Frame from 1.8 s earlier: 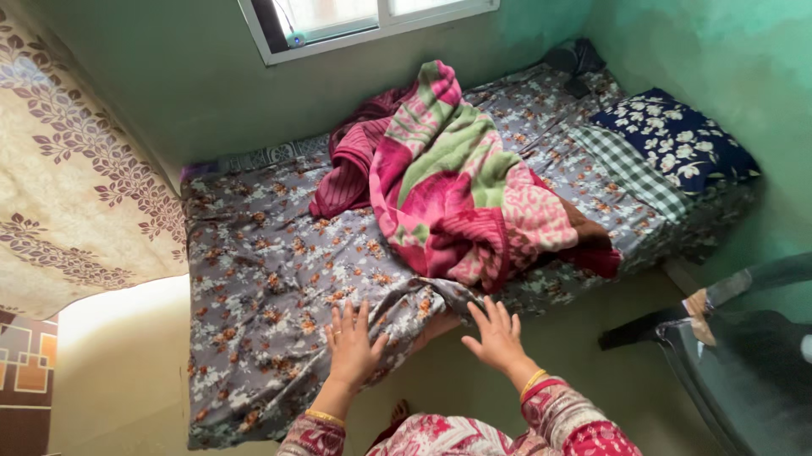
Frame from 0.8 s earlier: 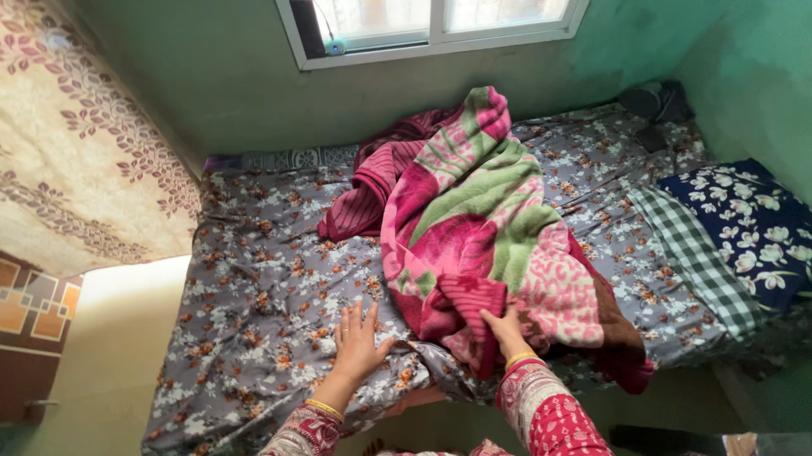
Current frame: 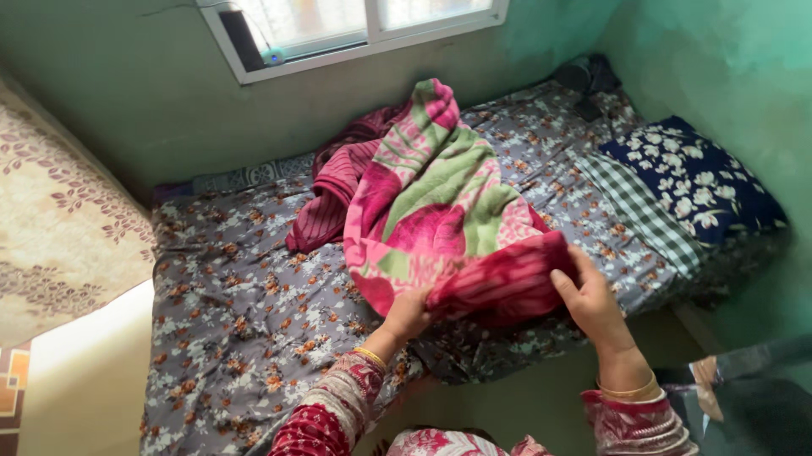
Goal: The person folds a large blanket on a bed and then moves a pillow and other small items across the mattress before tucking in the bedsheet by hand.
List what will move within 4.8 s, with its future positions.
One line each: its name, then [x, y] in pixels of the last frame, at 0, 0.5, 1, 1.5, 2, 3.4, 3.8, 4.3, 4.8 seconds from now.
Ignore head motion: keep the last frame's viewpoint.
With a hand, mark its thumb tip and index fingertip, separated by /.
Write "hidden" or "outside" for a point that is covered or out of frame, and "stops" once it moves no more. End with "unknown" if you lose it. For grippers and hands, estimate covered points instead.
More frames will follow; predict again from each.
pink patterned fleece blanket: [444, 215] [465, 233] [526, 236] [545, 239] [511, 232] [485, 254] [473, 265] [464, 272] [457, 278]
left hand: [444, 311]/[445, 291] [503, 349]/[520, 318] [431, 297]/[430, 295] [512, 263]/[493, 217] [516, 288]/[519, 284] [459, 252]/[451, 233] [508, 346]/[530, 331] [406, 300]/[401, 286] [364, 224]/[355, 206]
right hand: [545, 283]/[546, 248] [538, 353]/[527, 316] [732, 311]/[726, 301] outside [621, 284]/[606, 255] [575, 305]/[555, 292] [523, 329]/[507, 326] [543, 371]/[521, 371] [503, 210]/[484, 209]

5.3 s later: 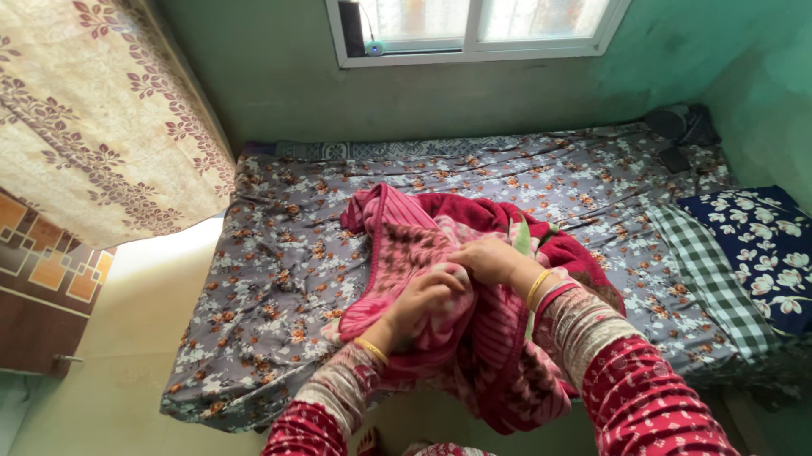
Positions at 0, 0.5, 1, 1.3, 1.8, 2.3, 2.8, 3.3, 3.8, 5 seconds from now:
pink patterned fleece blanket: [476, 304] [456, 306] [468, 299] [475, 300] [474, 295] [472, 299] [480, 279] [481, 244] [461, 254] [465, 291]
left hand: [445, 295]/[454, 296] [335, 250]/[330, 242] [446, 228]/[455, 217] [452, 256]/[460, 236] [438, 255]/[445, 231] [444, 254]/[466, 230] [412, 263]/[410, 234] [296, 231]/[296, 225] [283, 262]/[264, 242] [390, 226]/[383, 203]
right hand: [464, 271]/[453, 268] [448, 304]/[427, 304] [455, 233]/[451, 226] [457, 251]/[462, 233] [492, 309]/[474, 294] [483, 250]/[469, 237] [545, 182]/[537, 164] [610, 82]/[605, 67] [540, 118]/[530, 110] [546, 317]/[549, 297]

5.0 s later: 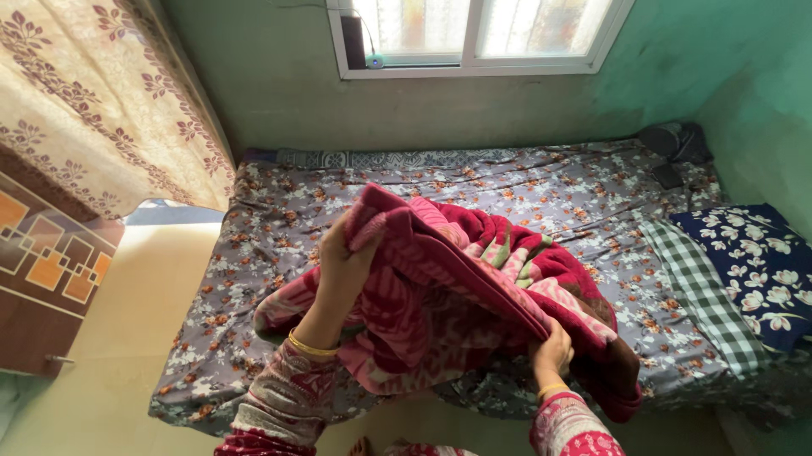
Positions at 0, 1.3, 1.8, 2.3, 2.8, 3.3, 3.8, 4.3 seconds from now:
pink patterned fleece blanket: [450, 298] [444, 299] [420, 319] [391, 316] [297, 210] [391, 297] [412, 309] [405, 303]
left hand: [377, 227]/[371, 204] [313, 400]/[326, 391] [214, 334]/[224, 310] [162, 298]/[162, 273] outside [375, 254]/[380, 237] [365, 282]/[364, 267] [344, 247]/[336, 239]
right hand: [532, 331]/[535, 311] [395, 310]/[379, 314] [421, 272]/[428, 269] [437, 283]/[423, 264] [458, 86]/[462, 61] [381, 207]/[373, 185] [412, 249]/[421, 246] [483, 278]/[478, 254]

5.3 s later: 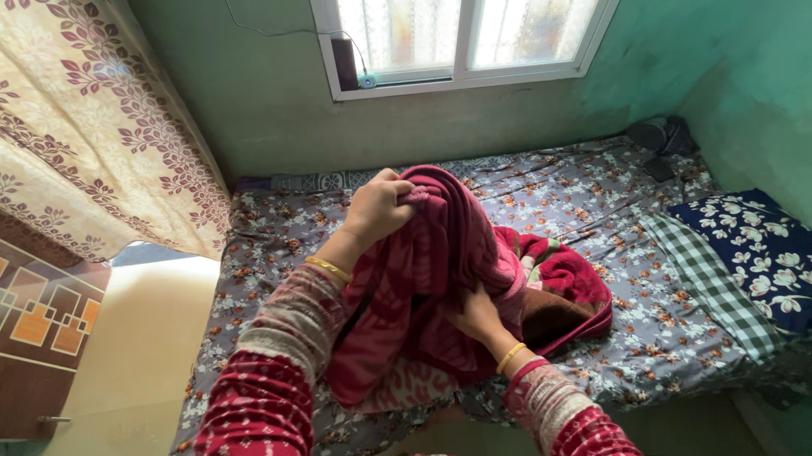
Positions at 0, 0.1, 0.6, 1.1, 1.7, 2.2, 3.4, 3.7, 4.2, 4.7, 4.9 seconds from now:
pink patterned fleece blanket: [450, 285] [451, 287] [454, 311] [456, 305] [440, 315] [447, 322] [451, 300] [451, 304] [444, 306] [437, 304] [437, 306]
left hand: [416, 202]/[415, 191] [417, 209]/[418, 193] [445, 267]/[451, 251] [398, 219]/[400, 205] [410, 254]/[415, 245] [422, 269]/[429, 256] [397, 218]/[403, 203] [395, 225]/[401, 210] [378, 216]/[386, 202] [385, 222]/[389, 214] [393, 229]/[398, 219]
right hand: [444, 309]/[454, 291] [429, 308]/[447, 284] [454, 286]/[464, 276] [539, 281]/[539, 263] [428, 291]/[446, 264] [459, 274]/[475, 268] [492, 304]/[503, 280] [479, 328]/[477, 314] [551, 283]/[561, 273] [449, 351]/[448, 349] [426, 332]/[434, 325]

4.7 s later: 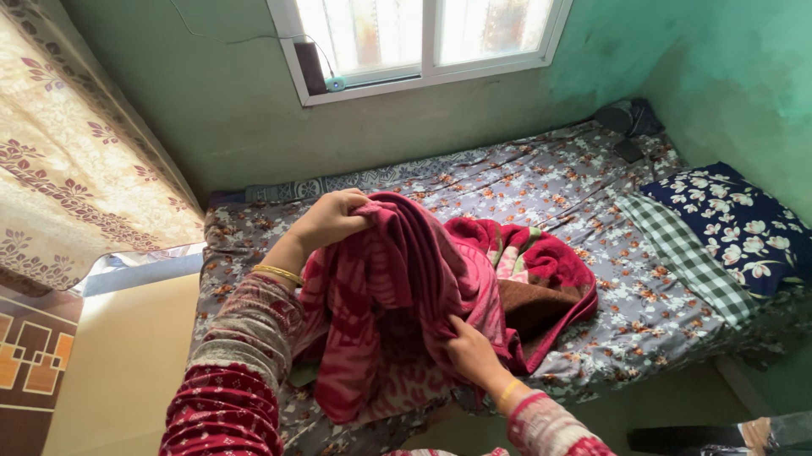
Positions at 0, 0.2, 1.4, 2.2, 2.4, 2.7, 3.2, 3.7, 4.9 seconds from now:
pink patterned fleece blanket: [431, 298] [431, 300] [417, 307] [425, 276] [429, 264] [442, 301] [472, 314] [477, 305] [447, 218]
left hand: [372, 219]/[375, 211] [381, 226]/[385, 216] [335, 225]/[339, 213] [205, 195]/[192, 191] [145, 210]/[136, 211] [199, 267]/[190, 270] [315, 340]/[296, 343] [419, 321]/[404, 280] [314, 120]/[314, 110]
right hand: [447, 343]/[446, 342] [423, 326]/[430, 319] [530, 285]/[527, 272] [675, 193]/[678, 187] [726, 160]/[726, 149] [657, 195]/[652, 178] [622, 268]/[612, 247] [615, 242]/[606, 219] [557, 82]/[553, 68]

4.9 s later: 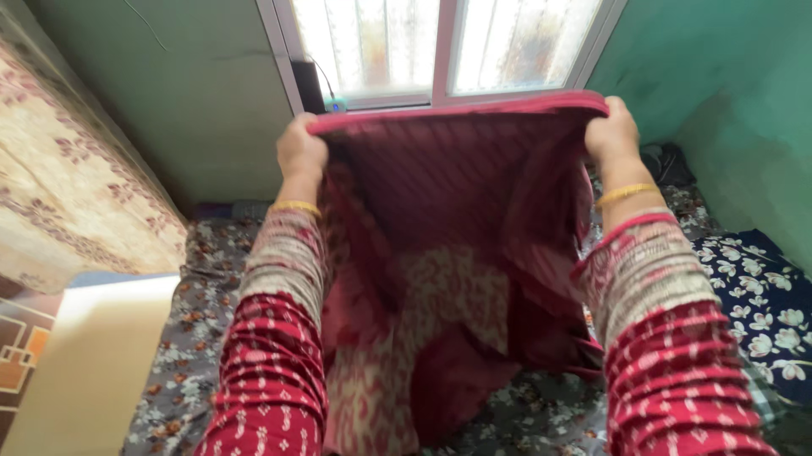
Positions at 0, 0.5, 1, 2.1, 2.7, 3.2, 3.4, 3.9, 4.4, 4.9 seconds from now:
pink patterned fleece blanket: [450, 260] [440, 157] [458, 133] [434, 320] [397, 353] [412, 359] [404, 354] [394, 341] [404, 331] [444, 326]
left hand: [319, 134]/[320, 123] [245, 6]/outside unknown
right hand: [600, 123]/[598, 105] outside [700, 48]/[701, 31] outside/[563, 451] outside/[377, 425] [390, 436]/[389, 413] [384, 455]/[382, 431] outside/[358, 439] outside outside/[398, 451]

